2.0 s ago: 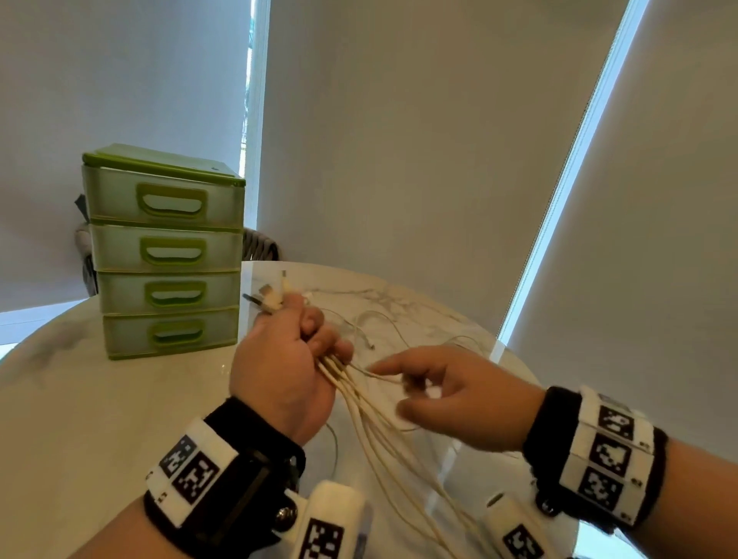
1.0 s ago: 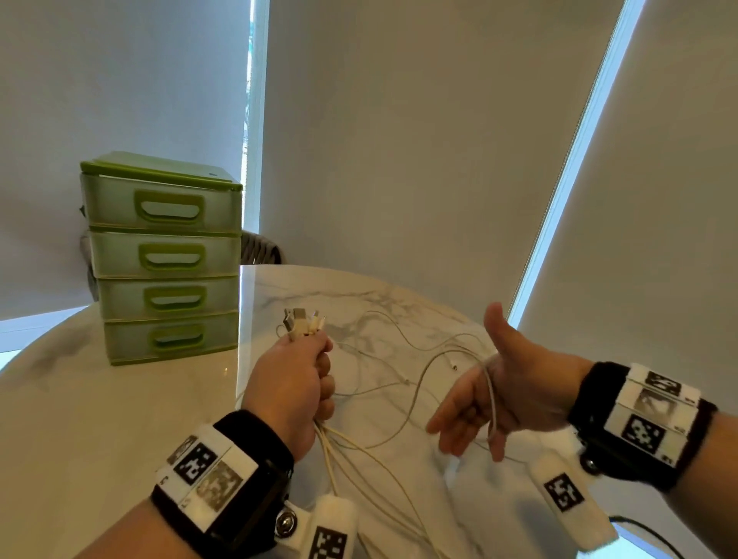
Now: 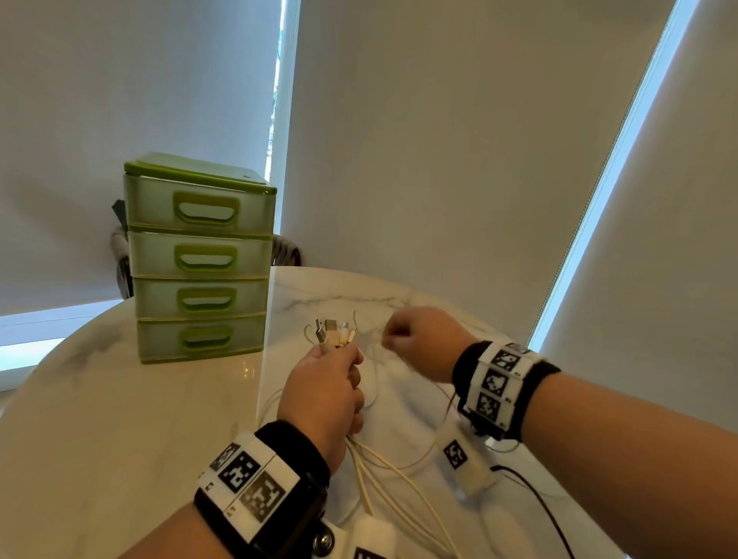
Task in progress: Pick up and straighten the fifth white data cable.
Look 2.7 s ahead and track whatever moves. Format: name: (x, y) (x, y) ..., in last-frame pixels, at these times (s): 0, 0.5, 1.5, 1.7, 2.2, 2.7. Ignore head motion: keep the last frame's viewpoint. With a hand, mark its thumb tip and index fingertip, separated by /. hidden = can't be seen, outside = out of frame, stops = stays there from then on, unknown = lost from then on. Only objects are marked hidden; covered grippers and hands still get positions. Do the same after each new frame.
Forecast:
bundle of white data cables: (352, 444) (345, 437) (655, 557) outside outside outside
white data cable: (432, 447) (545, 366) outside outside hidden hidden
left hand: (354, 349)/(358, 357) (335, 337)/(340, 349) (635, 395)/(656, 469) (723, 459)/(737, 497) outside outside
right hand: (384, 339)/(382, 346) (660, 192)/(658, 191) outside outside outside/(652, 549) outside

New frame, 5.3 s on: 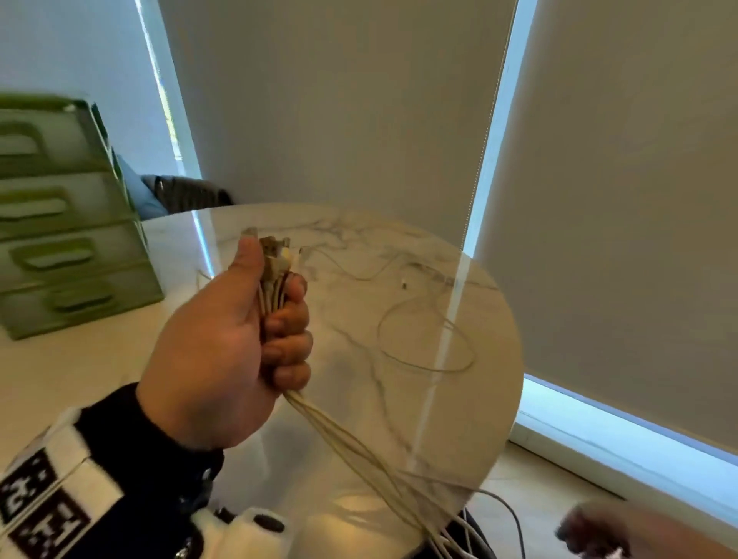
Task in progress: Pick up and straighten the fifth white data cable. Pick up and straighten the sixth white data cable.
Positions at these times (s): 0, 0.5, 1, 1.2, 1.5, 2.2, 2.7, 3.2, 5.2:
bundle of white data cables: (297, 401) (138, 343) (161, 342) (152, 339) (164, 337) (211, 338) (197, 312) (170, 333) (553, 384)
white data cable: hidden (235, 324) (235, 324) (230, 323) (239, 330) (240, 321) (236, 294) (265, 253) (620, 375)
thin white data cable: (421, 282) (421, 282) (421, 282) (421, 282) (421, 282) (421, 282) (421, 282) (421, 282) outside
left hand: (249, 226)/(297, 291) (44, 175)/(110, 234) (108, 211)/(145, 250) (101, 219)/(138, 256) (116, 224)/(163, 258) (204, 245)/(235, 271) (162, 245)/(187, 260) (117, 237)/(125, 259) (557, 252)/(565, 278)
right hand: outside (266, 405)/(266, 393) (257, 378)/(202, 406) (269, 394)/(230, 384) (258, 315)/(262, 323) (217, 284)/(212, 287) (230, 305)/(222, 285) (343, 268)/(357, 232) outside

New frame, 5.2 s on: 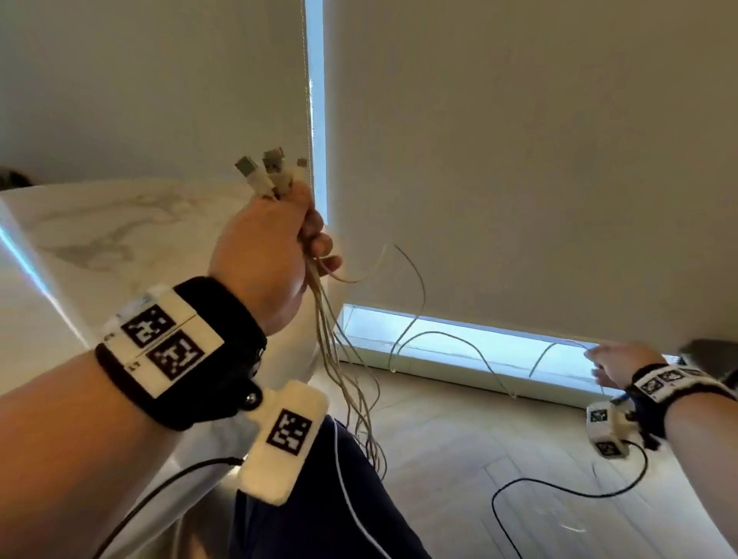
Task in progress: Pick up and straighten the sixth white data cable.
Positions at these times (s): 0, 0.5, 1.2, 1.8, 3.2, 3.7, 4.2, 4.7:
bundle of white data cables: (321, 302) (349, 291) (388, 276) (411, 310) (429, 427) (430, 399) (404, 329) (402, 305)
white data cable: (417, 288) (462, 238) (426, 365) hidden hidden hidden hidden hidden
thin white data cable: (559, 345) (573, 446) (570, 478) stops
right hand: (589, 353)/(590, 358) (617, 383)/(608, 372) (562, 283)/(553, 317) (425, 402)/(425, 423) (475, 350)/(477, 342) (427, 258)/(426, 297) (379, 362)/(376, 361) (447, 292)/(428, 268)

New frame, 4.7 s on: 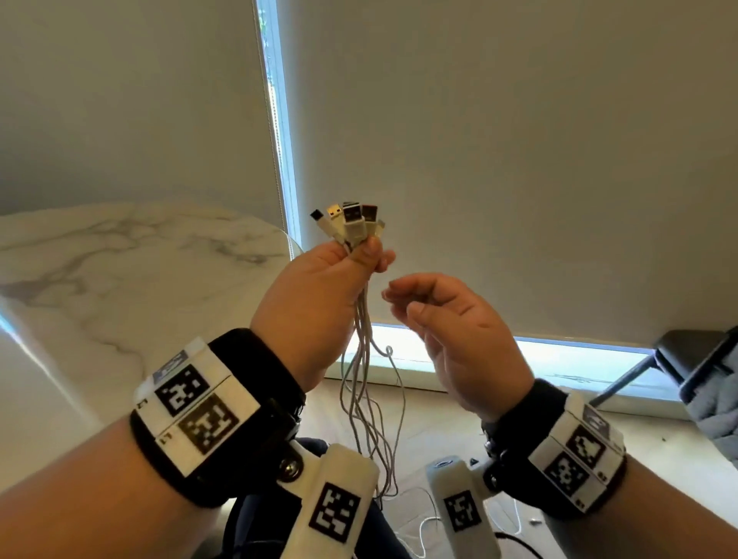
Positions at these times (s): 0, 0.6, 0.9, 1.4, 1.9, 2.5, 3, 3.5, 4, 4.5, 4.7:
bundle of white data cables: (363, 328) (366, 292) (351, 349) (377, 346) (387, 343) (380, 343) (349, 419) (327, 370) (185, 293) outside outside
left hand: (372, 229)/(394, 259) (361, 173)/(376, 218) (311, 182)/(329, 215) (278, 145)/(300, 193) (295, 174)/(317, 218) (284, 181)/(304, 228) (316, 262)/(322, 303) (292, 230)/(315, 253) (110, 139)/(130, 170) outside outside
right hand: (411, 311)/(391, 287) (357, 329)/(346, 354) (363, 381)/(368, 421) (430, 418)/(447, 433) (458, 381)/(470, 405) (491, 392)/(485, 399) (440, 556)/(453, 550) (310, 314)/(287, 362) (196, 293)/(159, 310) outside outside

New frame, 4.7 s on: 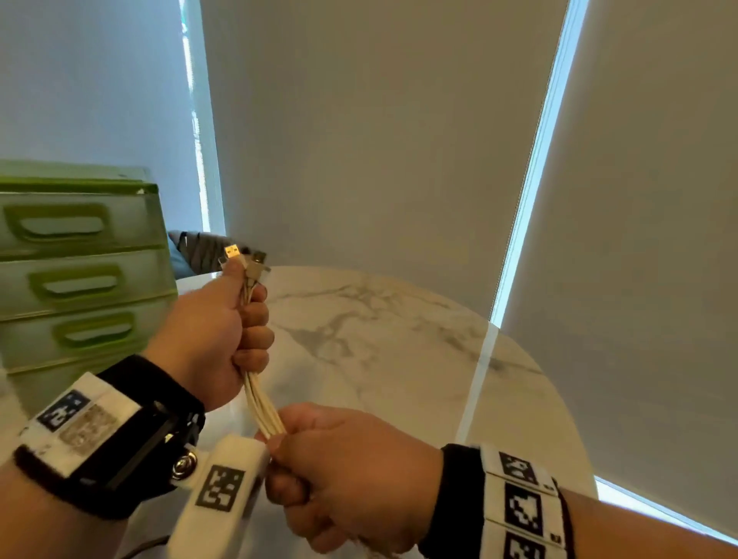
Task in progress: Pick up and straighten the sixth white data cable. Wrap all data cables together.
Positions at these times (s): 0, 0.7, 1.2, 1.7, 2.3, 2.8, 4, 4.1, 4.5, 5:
bundle of white data cables: (261, 403) (203, 412) (229, 418) (220, 383) (232, 399) (310, 374) (264, 381) (255, 387) (207, 368) (246, 405)
left hand: (241, 251)/(258, 295) (241, 291)/(245, 335) (263, 303)/(263, 333) (170, 261)/(192, 286) (251, 299)/(252, 340) (283, 342)/(291, 364) (281, 325)/(274, 347) (259, 326)/(270, 338) (193, 283)/(205, 293) (260, 376)/(274, 359)
right hand: (264, 445)/(252, 451) (233, 369)/(270, 299) (268, 304)/(276, 284) (220, 392)/(189, 391) (268, 413)/(274, 401) (304, 364)/(305, 317) (259, 389)/(242, 384) (245, 401)/(217, 387) (247, 404)/(195, 368) (294, 400)/(296, 359)

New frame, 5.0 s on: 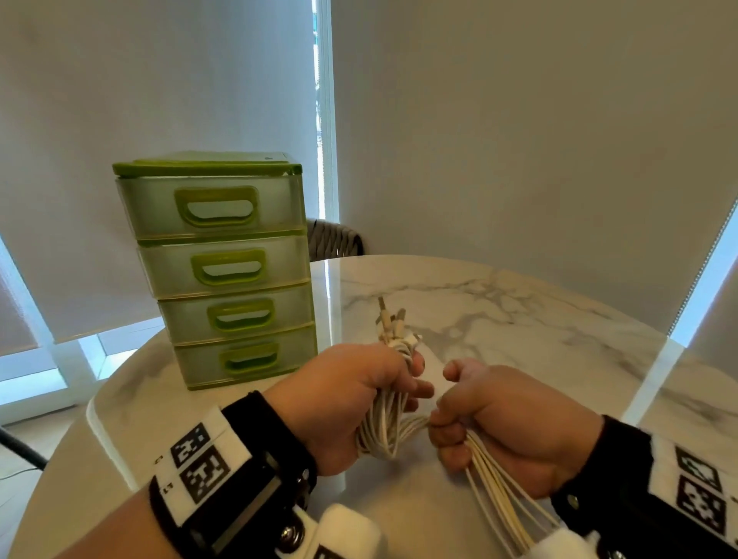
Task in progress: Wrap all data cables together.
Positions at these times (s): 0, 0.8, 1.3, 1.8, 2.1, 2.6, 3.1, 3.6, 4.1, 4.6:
bundle of white data cables: (386, 421) (354, 384) (338, 380) (404, 402) (351, 391) (366, 403) (367, 376) (365, 399) (393, 421) (369, 361)
left hand: (409, 393)/(422, 371) (376, 348)/(378, 315) (373, 318)/(359, 307) (415, 440)/(442, 400) (381, 364)/(377, 336) (395, 327)/(367, 322) (402, 326)/(393, 323) (380, 333)/(375, 307) (402, 436)/(431, 382) (367, 388)/(387, 352)
right hand: (437, 422)/(438, 371) (429, 422)/(415, 422) (396, 430)/(414, 461) (441, 389)/(447, 401) (435, 424)/(430, 415) (364, 470)/(342, 447) (363, 412)/(363, 452) (369, 438)/(387, 480) (435, 420)/(424, 374) (437, 412)/(417, 420)

